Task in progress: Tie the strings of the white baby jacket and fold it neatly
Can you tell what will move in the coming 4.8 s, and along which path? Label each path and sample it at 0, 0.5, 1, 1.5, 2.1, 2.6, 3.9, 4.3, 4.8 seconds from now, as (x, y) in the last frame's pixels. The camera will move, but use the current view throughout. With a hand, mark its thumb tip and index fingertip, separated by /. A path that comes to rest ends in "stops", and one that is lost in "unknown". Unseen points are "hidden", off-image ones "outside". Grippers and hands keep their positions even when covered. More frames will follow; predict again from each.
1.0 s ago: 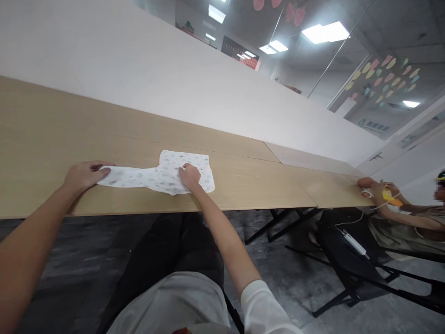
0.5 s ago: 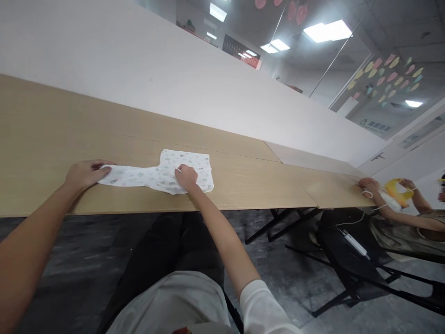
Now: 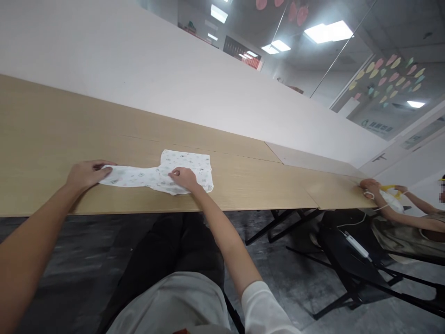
white patterned baby jacket: (179, 173) (179, 174) (178, 173) (184, 174) (186, 173) (184, 174) (184, 174) (185, 174) (185, 180)
left hand: (110, 168)/(111, 165) (110, 168)/(110, 163) (149, 140)/(148, 135) (184, 163)/(184, 163) (180, 167)/(180, 169) (178, 167)/(175, 170) (154, 185)/(161, 184) (161, 191)/(167, 188) (159, 184)/(165, 184)
right hand: (170, 173)/(171, 173) (207, 173)/(203, 171) (191, 160)/(189, 161) (193, 169)/(190, 165) (196, 172)/(194, 169) (196, 169)/(193, 167) (218, 184)/(211, 183) (214, 188)/(205, 187) (219, 187)/(213, 186)

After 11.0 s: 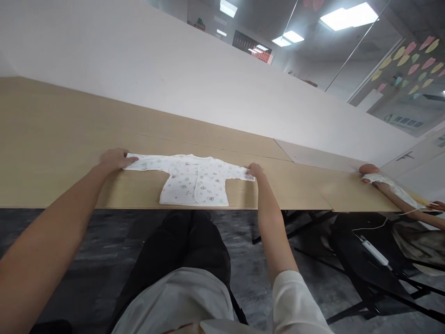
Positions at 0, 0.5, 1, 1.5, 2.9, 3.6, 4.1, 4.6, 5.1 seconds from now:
left hand: (138, 159)/(127, 157) (196, 165)/(197, 166) (198, 165)/(199, 165) (198, 163)/(200, 165) (197, 172)/(198, 173) stops
right hand: (250, 174)/(247, 172) (206, 169)/(203, 167) (203, 165)/(201, 165) (204, 165)/(202, 167) (207, 167)/(202, 165) (203, 173)/(198, 171) (205, 173)/(200, 169) (201, 172)/(201, 167) (205, 173)/(205, 167)

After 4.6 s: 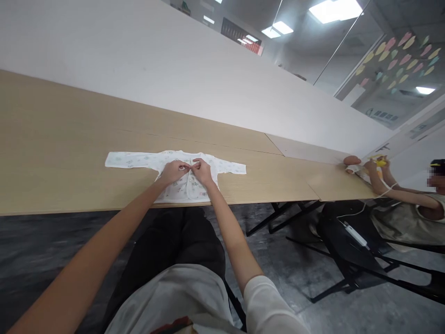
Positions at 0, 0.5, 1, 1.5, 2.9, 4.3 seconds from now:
left hand: (189, 169)/(192, 168) (190, 170)/(191, 168) (188, 180)/(189, 181) (189, 180)/(189, 182) (182, 178)/(188, 179) (187, 161)/(188, 160)
right hand: (192, 168)/(192, 163) (196, 169)/(195, 163) (193, 180)/(190, 182) (194, 180)/(191, 184) (198, 180)/(199, 185) (190, 159)/(191, 162)

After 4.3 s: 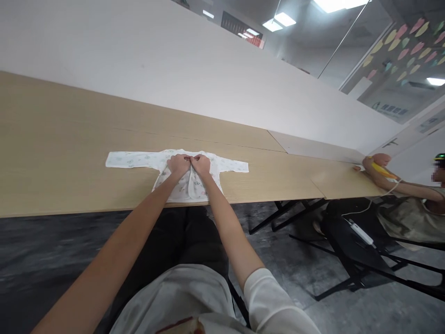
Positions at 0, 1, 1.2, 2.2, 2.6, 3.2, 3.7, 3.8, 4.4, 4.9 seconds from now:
left hand: (188, 160)/(189, 158) (190, 160)/(192, 159) (190, 159)/(192, 159) (189, 158)/(190, 159) (190, 159)/(190, 160) (185, 162)/(187, 161) (187, 166)/(192, 164) stops
right hand: (191, 158)/(192, 160) (199, 159)/(194, 156) (198, 159)/(194, 156) (195, 161)/(196, 153) (197, 160)/(194, 156) (197, 161)/(191, 160) (195, 161)/(192, 157) (192, 161)/(192, 159) (196, 167)/(194, 161) (195, 168)/(191, 161)

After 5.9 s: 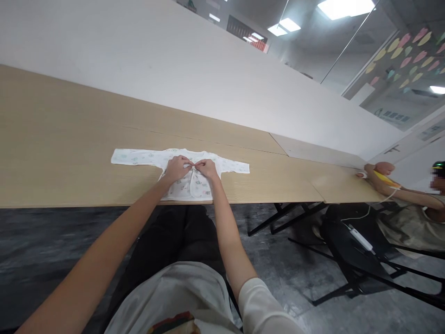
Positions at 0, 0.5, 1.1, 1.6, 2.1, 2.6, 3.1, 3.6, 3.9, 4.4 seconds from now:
left hand: (190, 166)/(193, 165) (193, 166)/(193, 164) (193, 178)/(192, 178) (192, 178)/(196, 178) (193, 177)/(194, 178) (193, 177)/(193, 177) (192, 176)/(194, 175) (190, 174)/(194, 172) (193, 171)/(196, 171) (193, 171)/(195, 166)
right hand: (196, 167)/(195, 167) (196, 167)/(193, 169) (188, 174)/(193, 175) (197, 177)/(195, 172) (198, 178)/(195, 172) (199, 178)/(191, 174) (196, 179)/(194, 174) (197, 178)/(193, 180) (196, 178)/(192, 180) (196, 182)/(194, 183)

